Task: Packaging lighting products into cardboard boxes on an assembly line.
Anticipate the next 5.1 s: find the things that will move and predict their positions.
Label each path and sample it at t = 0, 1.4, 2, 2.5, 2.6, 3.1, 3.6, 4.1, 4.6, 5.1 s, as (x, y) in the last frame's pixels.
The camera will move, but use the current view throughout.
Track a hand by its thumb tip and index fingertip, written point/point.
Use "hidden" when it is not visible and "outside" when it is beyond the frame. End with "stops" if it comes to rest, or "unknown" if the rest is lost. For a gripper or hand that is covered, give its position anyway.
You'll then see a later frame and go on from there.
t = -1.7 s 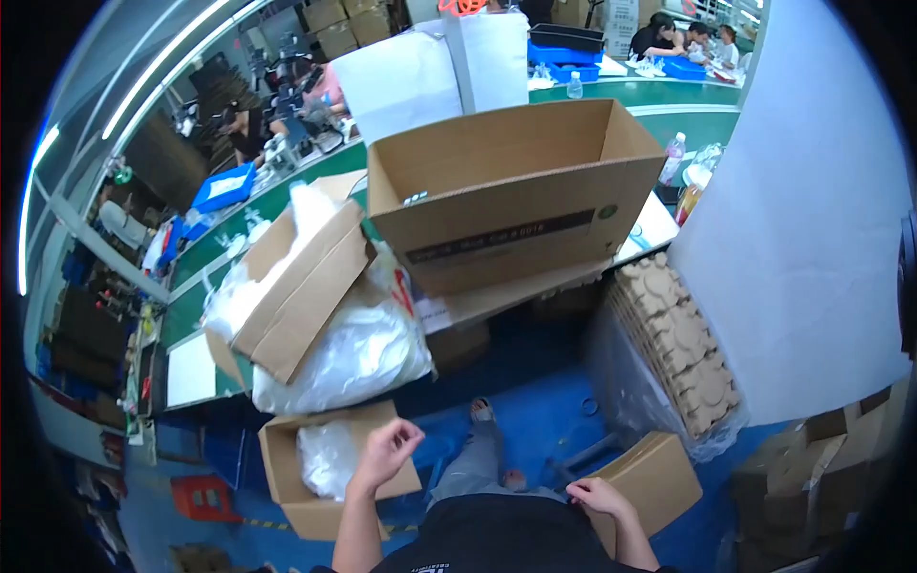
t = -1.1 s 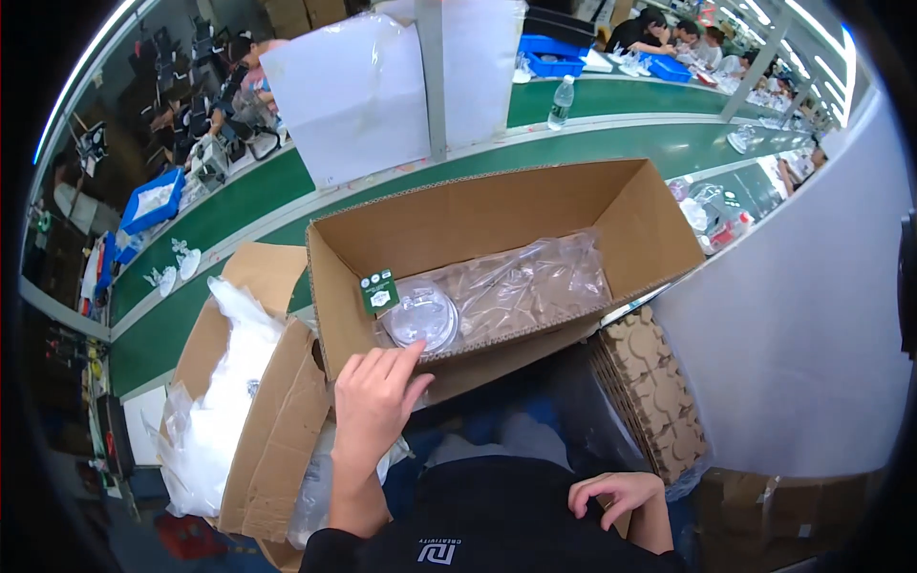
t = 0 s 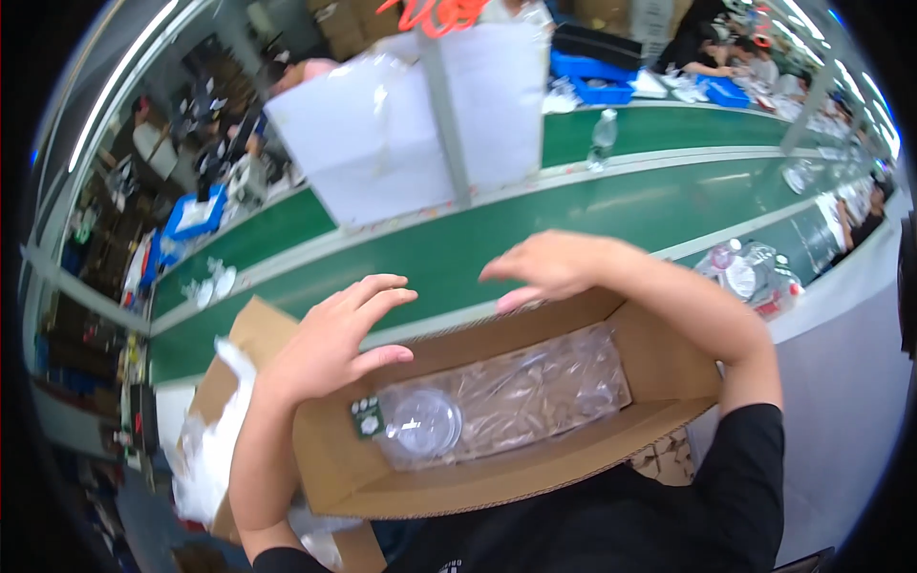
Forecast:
left hand: (410, 355)/(409, 300) (421, 310)/(432, 308) (448, 305)/(451, 307) (451, 304)/(453, 308) stops
right hand: (502, 313)/(491, 275) (505, 298)/(515, 289) (524, 299)/(530, 290) (525, 290)/(534, 280) (526, 290)/(533, 281) (527, 290)/(533, 281) (529, 288)/(535, 278) stops

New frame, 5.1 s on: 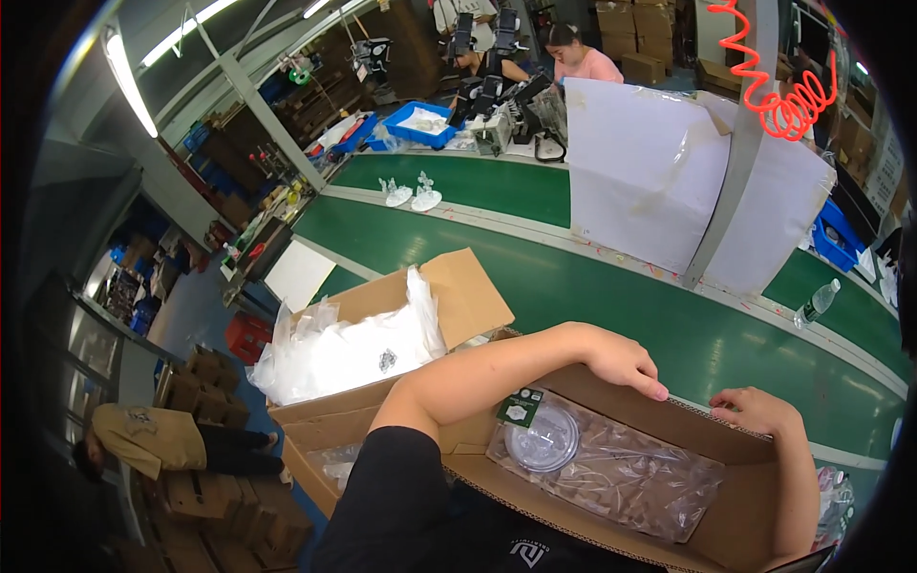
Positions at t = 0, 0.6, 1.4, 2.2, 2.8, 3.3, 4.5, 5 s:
left hand: (664, 399)/(647, 392) (658, 400)/(644, 393) (655, 401)/(645, 392) (665, 380)/(656, 371) (662, 388)/(654, 370) (663, 390)/(650, 381) (664, 382)/(667, 380) (656, 373)/(663, 372)
right hand: (712, 413)/(716, 407) (710, 413)/(713, 407) (707, 412)/(710, 406) (702, 391)/(707, 373) (679, 401)/(686, 394) (679, 409)/(684, 405) (670, 422)/(678, 404) (658, 419)/(669, 401)

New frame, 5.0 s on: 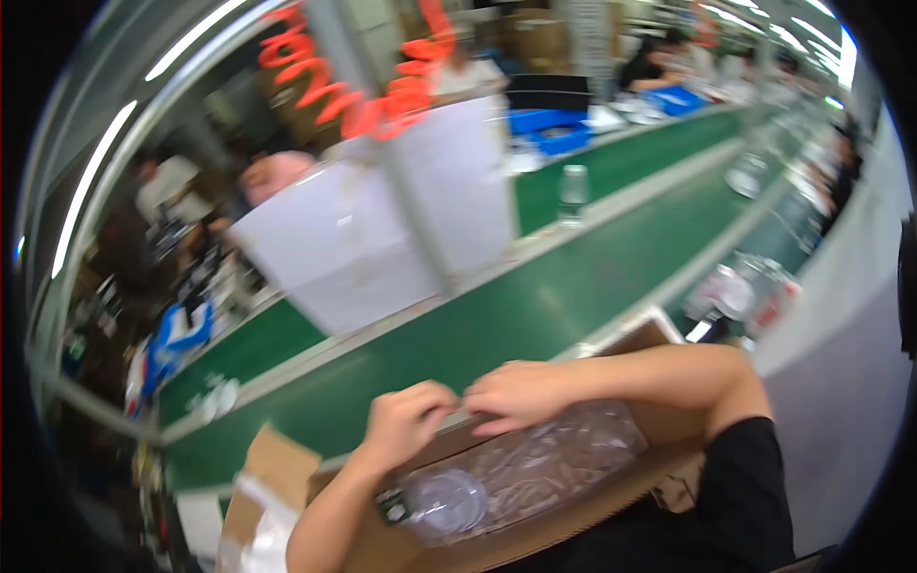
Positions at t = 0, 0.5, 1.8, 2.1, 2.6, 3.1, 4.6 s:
left hand: (446, 408)/(449, 403) (432, 403)/(435, 405) (430, 400)/(433, 400) (426, 399)/(426, 400) (421, 398)/(425, 397) (447, 398)/(445, 394) (454, 389)/(448, 397)
right hand: (480, 437)/(480, 414) (477, 434)/(478, 414) (474, 436)/(474, 414) (474, 438)/(472, 415) (470, 439)/(468, 414) (493, 433)/(481, 410) (489, 412)/(478, 400)

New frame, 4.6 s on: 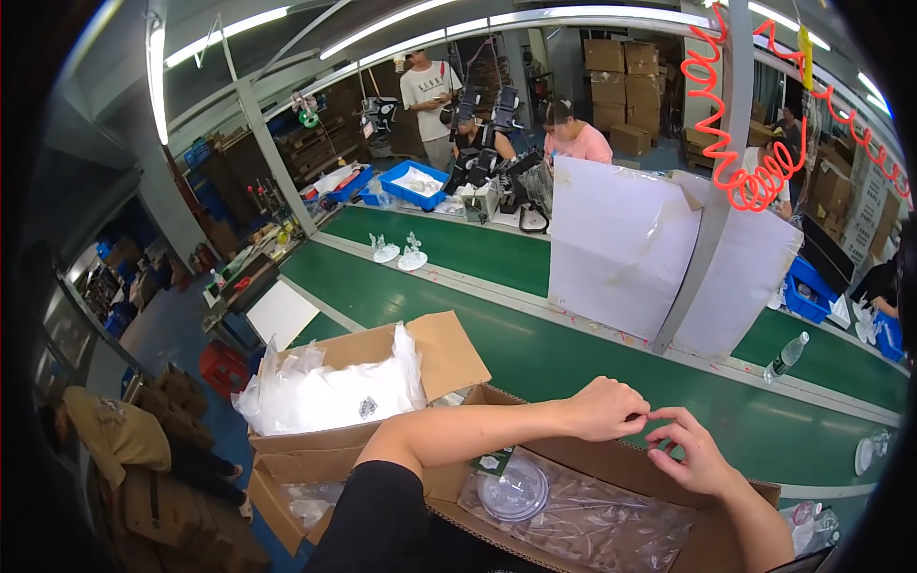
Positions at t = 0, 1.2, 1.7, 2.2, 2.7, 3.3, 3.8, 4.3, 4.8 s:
left hand: (640, 420)/(627, 421) (639, 426)/(628, 427) (638, 435)/(627, 436) (636, 437)/(629, 437) (636, 438)/(649, 426) (632, 437)/(679, 404) (632, 436)/(675, 405) (620, 433)/(661, 406) (615, 419)/(650, 401)
right hand: (649, 455)/(651, 441) (648, 462)/(647, 447) (645, 469)/(644, 452) (644, 472)/(643, 453) (646, 465)/(644, 451) (641, 465)/(640, 449) (640, 464)/(640, 449) (629, 460)/(631, 445) (624, 464)/(629, 449)

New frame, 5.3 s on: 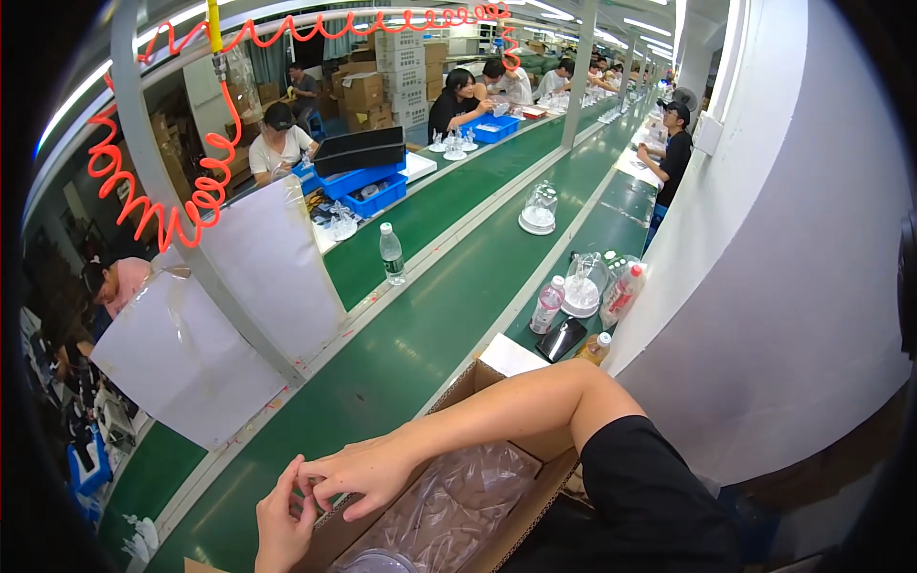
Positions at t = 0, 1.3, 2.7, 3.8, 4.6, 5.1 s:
large open cardboard carton: (441, 501) (441, 501) (359, 485) (434, 531) (432, 529) (502, 550)
left hand: (309, 500)/(298, 457) (305, 494)/(300, 466) (284, 500)/(284, 487) (320, 530)/(313, 513) (330, 528)/(329, 507) (348, 532)/(347, 509)
right hand: (358, 521)/(342, 508) (329, 499)/(320, 503) outside outside (568, 553)/(563, 537) (603, 516)/(591, 508)

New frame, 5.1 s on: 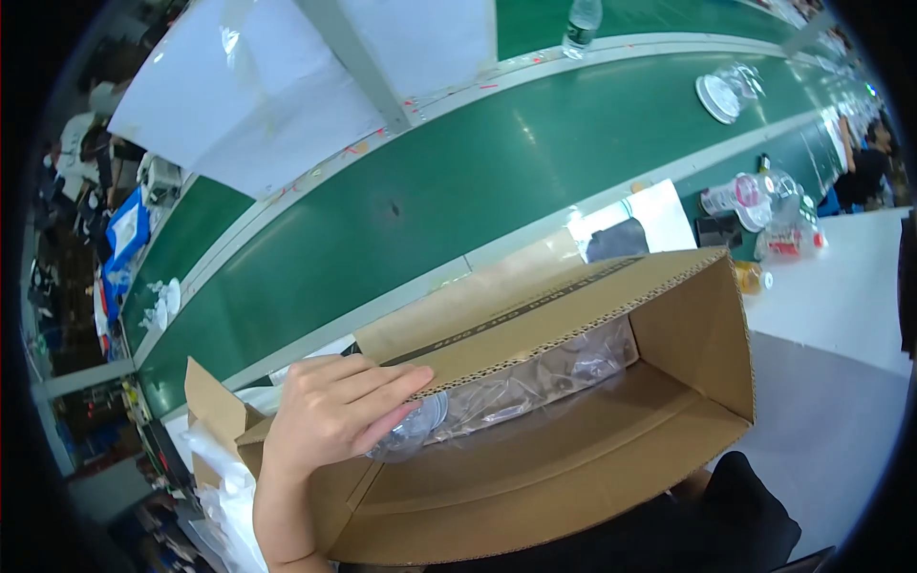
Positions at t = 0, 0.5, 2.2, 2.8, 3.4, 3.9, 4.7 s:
large open cardboard carton: (530, 408) (533, 414) (526, 472) (587, 404) (602, 394) (523, 461) (557, 418)
left hand: (408, 401)/(422, 375) (392, 392)/(408, 353) (325, 420)/(305, 405) (318, 430)/(307, 413) (331, 433)/(321, 413) (330, 416)/(311, 409) (321, 434)/(310, 415)
right hand: (623, 425)/(619, 408) (614, 450)/(608, 445) (444, 399)/(478, 338) (469, 389)/(457, 364) (477, 394)/(465, 370) (460, 384)/(477, 340) (480, 386)/(476, 365)

